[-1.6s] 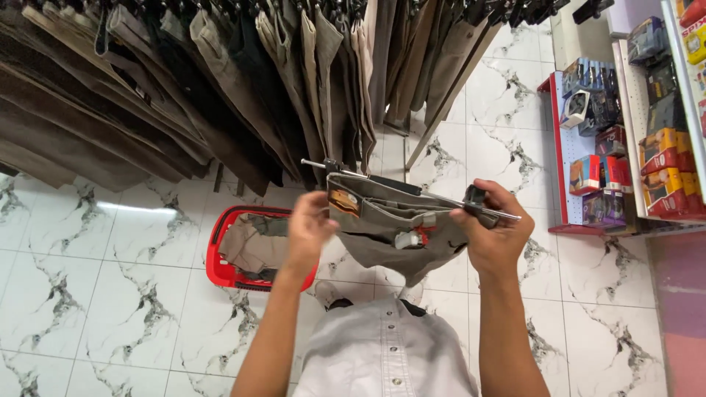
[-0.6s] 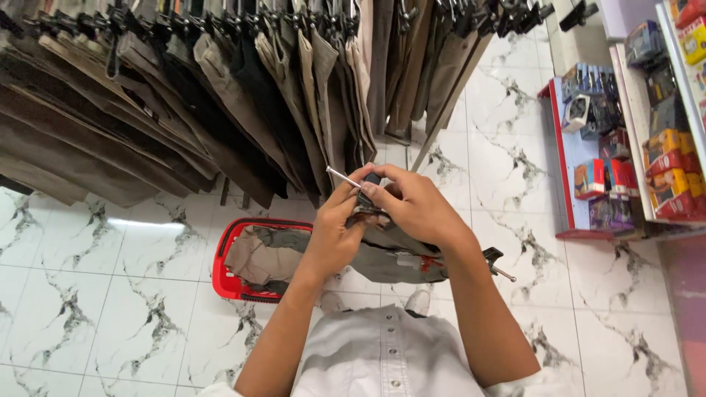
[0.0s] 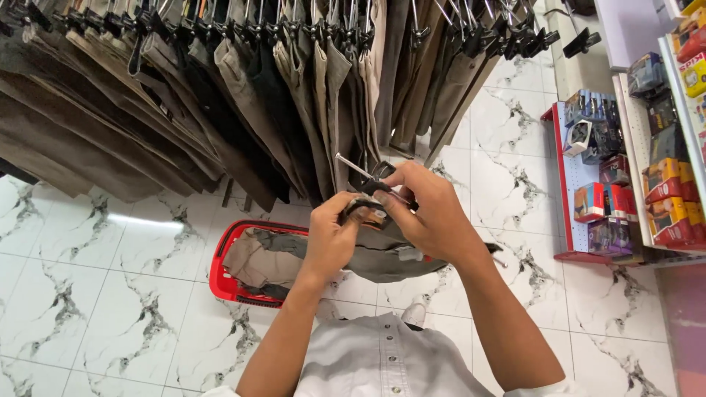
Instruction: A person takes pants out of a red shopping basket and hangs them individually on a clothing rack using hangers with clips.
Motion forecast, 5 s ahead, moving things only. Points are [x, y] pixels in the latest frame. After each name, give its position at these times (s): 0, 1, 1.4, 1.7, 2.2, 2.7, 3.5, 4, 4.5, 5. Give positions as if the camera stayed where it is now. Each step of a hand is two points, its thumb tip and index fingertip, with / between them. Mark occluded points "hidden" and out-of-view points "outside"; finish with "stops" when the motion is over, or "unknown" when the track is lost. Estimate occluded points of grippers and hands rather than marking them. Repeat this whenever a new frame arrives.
grey pants with tags: [388, 256] [387, 271] [382, 276] [382, 277] [383, 273] [386, 271] [388, 277] [403, 271] [413, 254] [464, 247]
black and metal clip hanger: [410, 203] [411, 211] [413, 213] [411, 215] [408, 216] [416, 218] [422, 223] [421, 223] [443, 198] [469, 195]
left hand: [375, 204]/[379, 212] [370, 201]/[382, 208] [374, 208]/[376, 207] [372, 208]/[369, 202] [367, 204]/[361, 203] [372, 206]/[367, 205] [381, 208]/[378, 207] [379, 207]/[377, 210] [397, 206]/[389, 191] [432, 193]/[427, 184]
right hand: [380, 193]/[385, 185] [387, 206]/[397, 183] [390, 205]/[393, 188] [386, 207]/[388, 192] [378, 210]/[381, 198] [391, 219]/[392, 181] [397, 216]/[402, 194] [425, 224]/[424, 223] [440, 211]/[441, 201] [550, 215]/[610, 165]

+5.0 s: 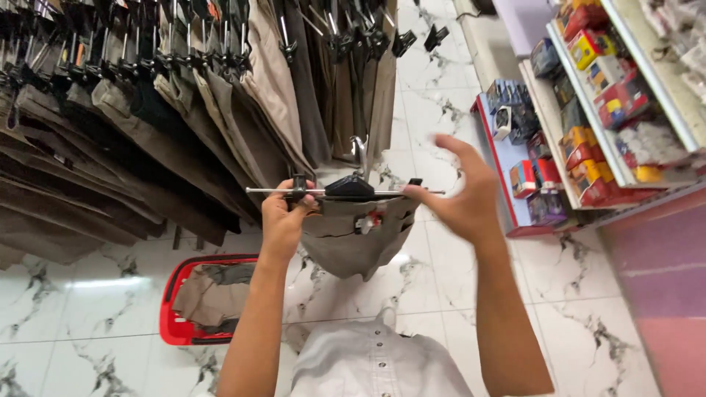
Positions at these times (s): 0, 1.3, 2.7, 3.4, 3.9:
grey pants with tags: [355, 237] [336, 260] [326, 186] [376, 193] [397, 204]
black and metal clip hanger: [350, 187] [344, 200] [351, 132] [431, 136] [398, 160]
left hand: [313, 192]/[311, 184] [320, 210]/[317, 208] [323, 244]/[313, 201] [391, 255]/[387, 237] [352, 270]/[353, 260]
right hand: [402, 191]/[437, 137] [372, 156]/[367, 153] [343, 133]/[342, 145] [424, 134]/[426, 131] [384, 165]/[387, 175]

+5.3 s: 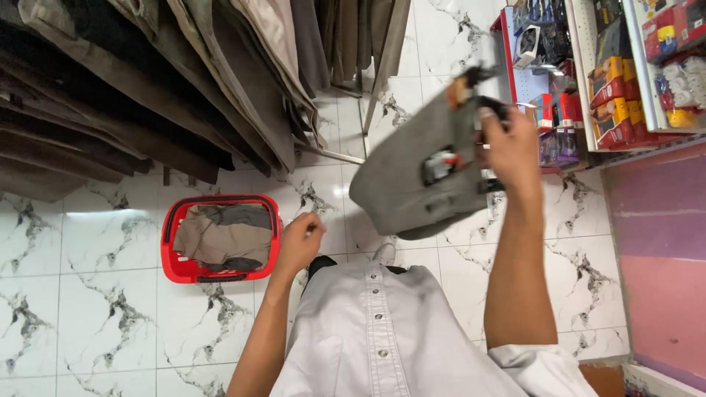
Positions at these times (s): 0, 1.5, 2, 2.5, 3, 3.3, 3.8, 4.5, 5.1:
grey pants with tags: [425, 171] [324, 166] [347, 188] [383, 185] [330, 120] [297, 79] [281, 59] [264, 42] [267, 47]
black and metal clip hanger: [492, 112] [296, 126] [328, 105] [369, 125] [331, 85] [317, 38] [296, 10] [282, 3] [289, 0]
left hand: [320, 228]/[323, 231] [288, 112]/[298, 121] [339, 110]/[342, 120] [384, 94]/[371, 130] [324, 49]/[329, 78] [256, 31]/outside [260, 67]/[282, 54] [277, 115]/[276, 112] [273, 95]/[276, 89]
right hand: [486, 113]/[482, 114] [500, 126]/[438, 112] [449, 139]/[433, 125] [385, 172]/[376, 132] [332, 119]/[337, 87] [312, 68]/[329, 50] [291, 29]/[307, 23] [280, 12]/[295, 23] [286, 15]/[302, 17]

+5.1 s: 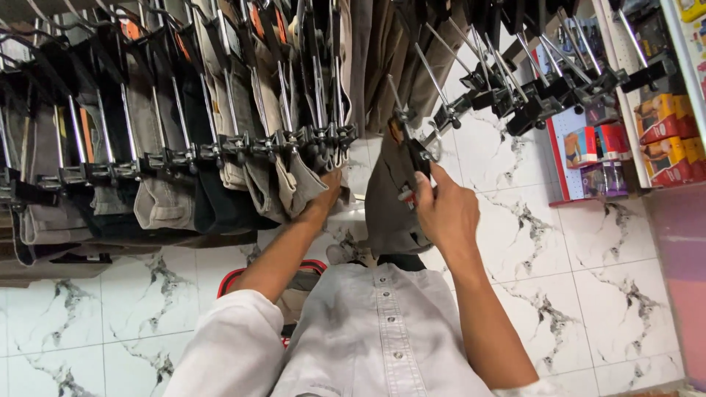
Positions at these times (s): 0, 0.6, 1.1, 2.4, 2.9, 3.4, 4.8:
grey pants with tags: [394, 204] [373, 198] [380, 174] [365, 159] [366, 166] [367, 176] [374, 146]
black and metal clip hanger: [418, 157] [367, 101] [381, 45] [364, 74] [352, 68] [357, 62] [367, 54]
left hand: [337, 181]/[339, 173] [362, 201]/[357, 199] [361, 201]/[362, 207] [359, 200]/[357, 206] [378, 183]/[390, 179] [336, 183]/[348, 133] [346, 167]/[352, 124]
right hand: [421, 178]/[428, 168] [356, 130]/[369, 110] [364, 76]/[375, 50] [374, 181]/[367, 176] [363, 190]/[365, 175] [384, 167]/[384, 145] [347, 157]/[388, 114]

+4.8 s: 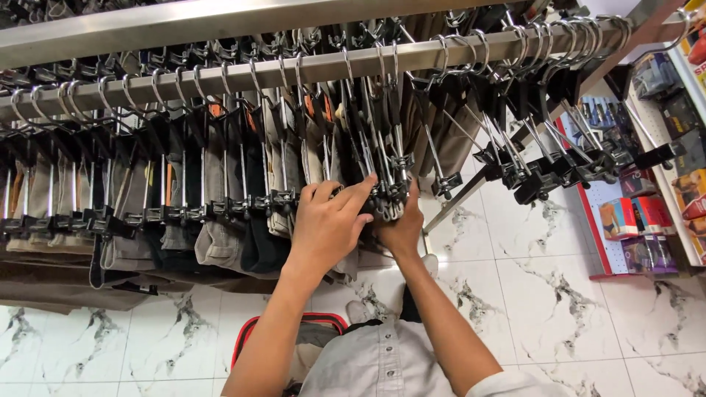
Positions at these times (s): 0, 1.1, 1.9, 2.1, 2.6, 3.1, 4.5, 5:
grey pants with tags: [392, 198] [392, 150] stops
bunch of empty clip hangers: [432, 149] [432, 149] [432, 149] [467, 135] [447, 140] [452, 146] [459, 151] [472, 146]
left hand: [367, 215]/[373, 180] [383, 213]/[366, 185] [398, 202]/[370, 181] [469, 181]/[442, 154] [449, 195]/[465, 145] [487, 199]/[478, 142] [432, 168]/[428, 136] [491, 147]/[448, 97]
right hand: [369, 208]/[407, 173] [399, 216]/[411, 189] [466, 195]/[482, 180] [486, 170]/[504, 148] [496, 178]/[473, 157] [448, 177]/[444, 153] [519, 175]/[497, 161] [524, 169]/[516, 160]

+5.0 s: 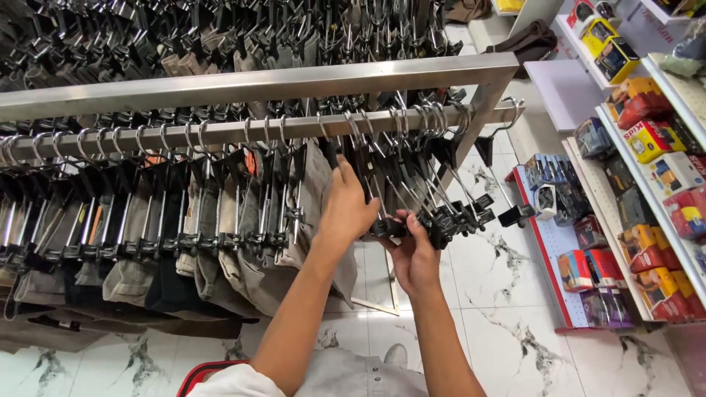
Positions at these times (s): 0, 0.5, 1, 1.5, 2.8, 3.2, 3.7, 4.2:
red shopping basket: [218, 382] [218, 382] [218, 382] [218, 382] outside outside outside outside
bunch of empty clip hangers: [381, 196] [373, 197] [365, 188] hidden hidden hidden hidden hidden
left hand: [377, 199]/[340, 156] [366, 211]/[352, 193] [374, 305]/[367, 279] outside outside outside outside outside
right hand: [412, 218]/[407, 211] [384, 241]/[391, 215] [373, 286]/[367, 276] [381, 391]/[385, 392] outside outside outside outside

